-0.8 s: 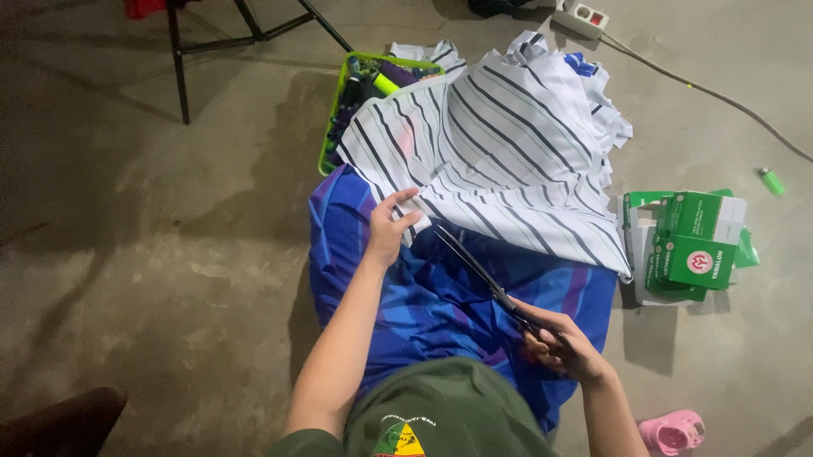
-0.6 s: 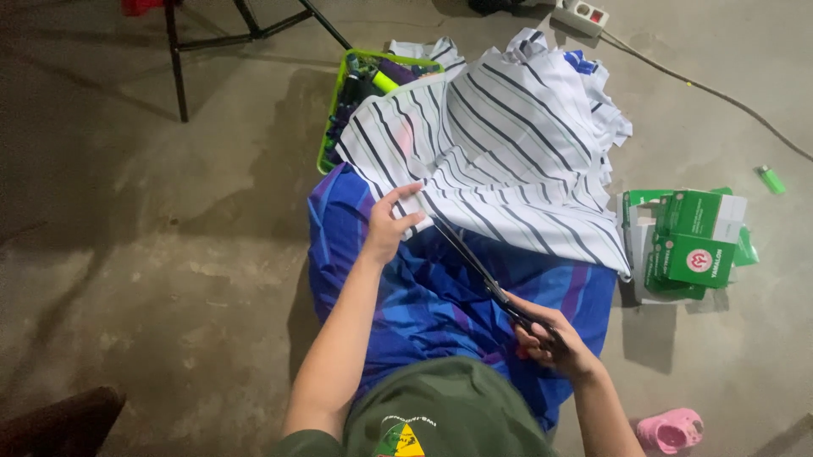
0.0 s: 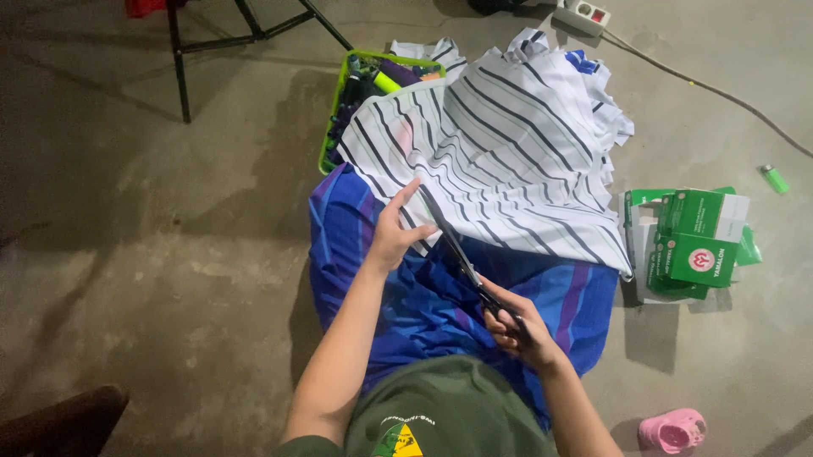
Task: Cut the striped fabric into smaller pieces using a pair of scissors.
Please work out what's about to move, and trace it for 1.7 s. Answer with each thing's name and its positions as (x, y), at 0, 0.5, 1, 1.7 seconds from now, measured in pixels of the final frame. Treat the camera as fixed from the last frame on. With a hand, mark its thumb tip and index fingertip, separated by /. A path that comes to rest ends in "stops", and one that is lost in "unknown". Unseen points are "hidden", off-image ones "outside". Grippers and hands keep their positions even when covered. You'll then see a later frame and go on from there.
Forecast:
right hand: (501, 310)/(476, 278) (492, 309)/(472, 276) (480, 316)/(469, 279) (485, 314)/(471, 280)

